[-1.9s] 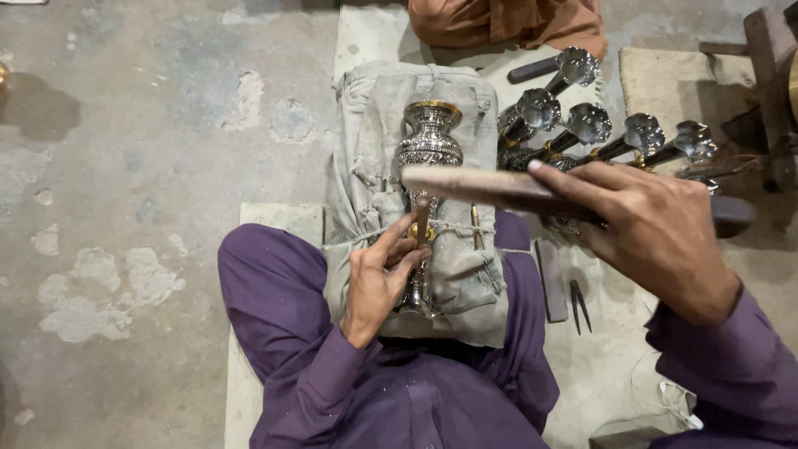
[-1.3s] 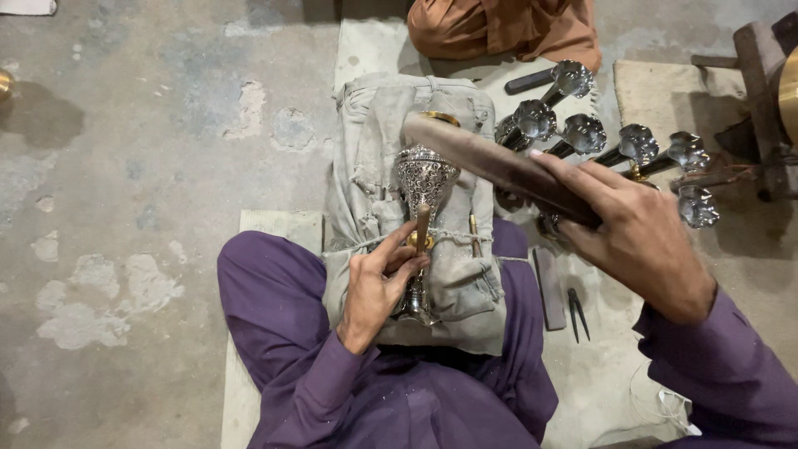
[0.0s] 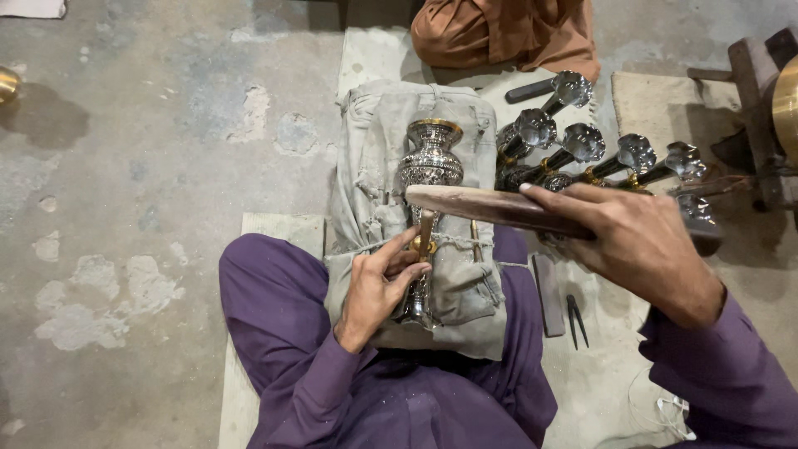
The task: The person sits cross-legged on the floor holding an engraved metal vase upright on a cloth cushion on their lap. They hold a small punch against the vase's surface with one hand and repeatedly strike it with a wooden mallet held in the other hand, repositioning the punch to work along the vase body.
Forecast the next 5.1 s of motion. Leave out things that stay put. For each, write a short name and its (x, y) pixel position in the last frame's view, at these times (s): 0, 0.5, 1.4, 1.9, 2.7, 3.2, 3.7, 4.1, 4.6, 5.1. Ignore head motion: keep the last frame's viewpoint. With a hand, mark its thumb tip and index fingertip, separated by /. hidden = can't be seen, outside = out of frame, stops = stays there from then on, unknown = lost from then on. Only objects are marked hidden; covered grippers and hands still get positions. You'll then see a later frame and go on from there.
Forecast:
long wooden mallet: (555, 215) (544, 217) (543, 194) (533, 186) (537, 186) (547, 183) (532, 172) (553, 190) (549, 192) (550, 196)
small punch: (425, 237) (405, 241) stops
left hand: (424, 267)/(417, 227) (415, 267)/(401, 231) stops
right hand: (552, 235)/(532, 180) (540, 240)/(510, 190) (542, 210)/(505, 169) (539, 202)/(505, 165) (541, 201)/(507, 165) (546, 195)/(511, 157) (545, 194)/(512, 158) (545, 201)/(510, 165) stops

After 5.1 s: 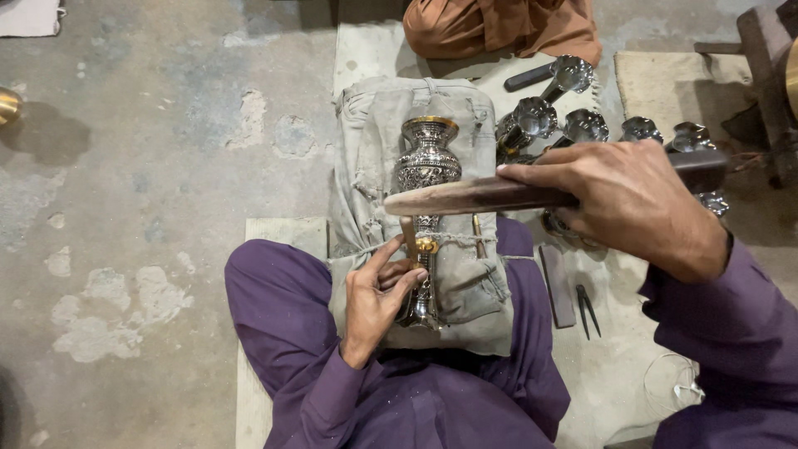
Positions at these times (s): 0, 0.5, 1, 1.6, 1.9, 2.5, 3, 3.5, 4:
long wooden mallet: (552, 188) (555, 189) (557, 191) (555, 199) (540, 210) (443, 291) (463, 287) (539, 245) (609, 297)
small punch: (410, 243) (412, 242) (413, 245) (399, 249) (379, 249) (361, 258) (380, 273) (367, 273) (407, 274)
left hand: (417, 272)/(404, 234) (418, 273)/(406, 235) (419, 276)/(407, 237) (407, 274)/(394, 239) (393, 276)/(369, 233) (391, 277)/(363, 242) (402, 296)/(378, 253) (384, 299)/(359, 260) (415, 301)/(403, 263)
right hand: (554, 193)/(509, 160) (545, 199)/(509, 159) (550, 203)/(512, 161) (552, 222)/(518, 176) (552, 234)/(549, 197) (437, 329)/(448, 302) (445, 331)/(449, 300) (518, 288)/(533, 254) (544, 305)/(560, 296)

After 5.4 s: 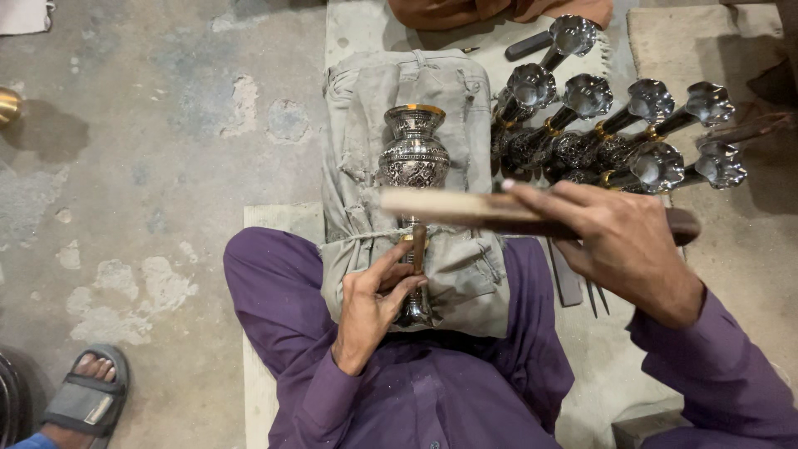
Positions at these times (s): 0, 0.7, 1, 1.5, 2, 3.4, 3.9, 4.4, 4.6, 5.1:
long wooden mallet: (536, 216) (547, 220) (552, 220) (524, 184) (542, 206) (513, 194) (512, 190) (540, 206) (529, 190) (536, 202)
right hand: (544, 230)/(519, 184) (555, 231)/(524, 183) (550, 231)/(521, 183) (553, 228)/(524, 175) (554, 228)/(521, 177) (547, 232)/(518, 181) (531, 218)/(502, 175) (557, 227)/(518, 175) (549, 219)/(524, 162) (538, 209)/(510, 172)

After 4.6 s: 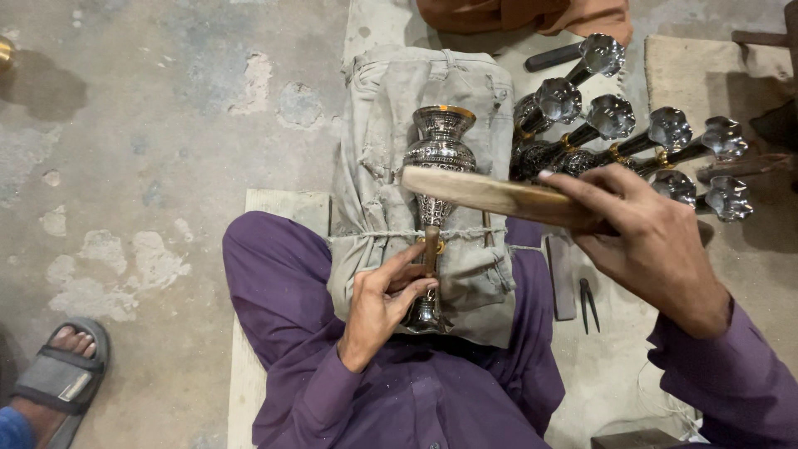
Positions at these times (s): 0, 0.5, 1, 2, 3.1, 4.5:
long wooden mallet: (549, 205) (554, 218) (558, 227) (558, 223) (541, 196) (552, 197)
right hand: (564, 235)/(548, 177) (553, 224)/(531, 184) (562, 231)/(532, 188) (569, 236)/(537, 187) (569, 231)/(549, 178) (567, 241)/(545, 187)

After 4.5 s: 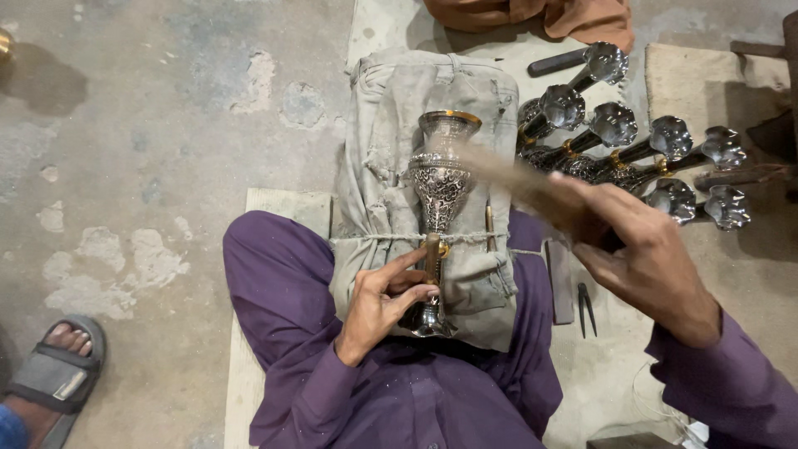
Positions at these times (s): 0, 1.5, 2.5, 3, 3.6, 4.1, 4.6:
long wooden mallet: (555, 202) (555, 230) (557, 241) (598, 275) (552, 228) (558, 201) (549, 212)
small punch: (433, 259) (432, 262) (426, 268) (408, 241) (448, 262) (453, 264) (455, 263)
left hand: (429, 290)/(425, 249) (425, 289)/(427, 253) (418, 290)/(422, 260) (408, 276)/(407, 228) (434, 286)/(449, 247) (436, 287)/(452, 250) (438, 286)/(456, 249)
right hand: (568, 247)/(548, 192) (566, 250)/(550, 202) (569, 254)/(545, 211) (484, 298)/(501, 287) (524, 281)/(535, 268) (539, 262)/(551, 251) (549, 262)/(553, 248)

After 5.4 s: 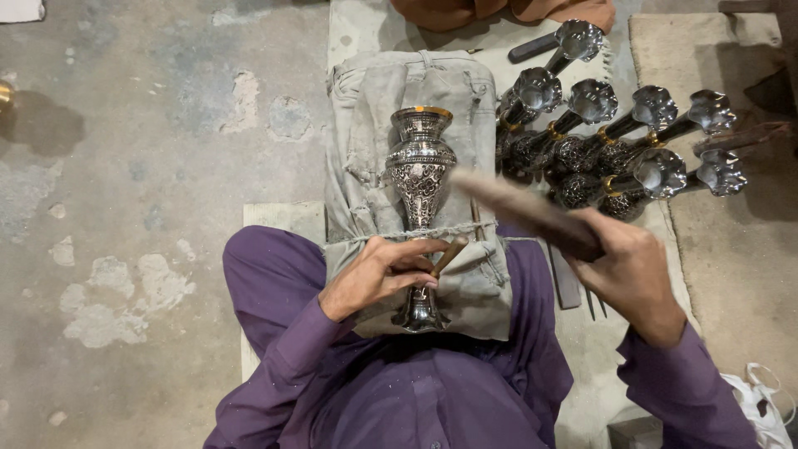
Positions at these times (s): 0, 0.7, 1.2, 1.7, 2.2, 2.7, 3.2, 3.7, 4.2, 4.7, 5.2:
long wooden mallet: (549, 222) (548, 223) (554, 241) (549, 243) (546, 218) (550, 239) (551, 244) (557, 237) (560, 238) (572, 210) (573, 234)
right hand: (562, 244)/(566, 220) (570, 248)/(562, 206) (573, 250)/(564, 219) (569, 250)/(562, 218) (566, 251)/(567, 203) (565, 254)/(552, 215) (567, 259)/(556, 217) (571, 250)/(555, 205) (575, 249)/(561, 216) (580, 245)/(579, 202) (581, 247)/(574, 208)

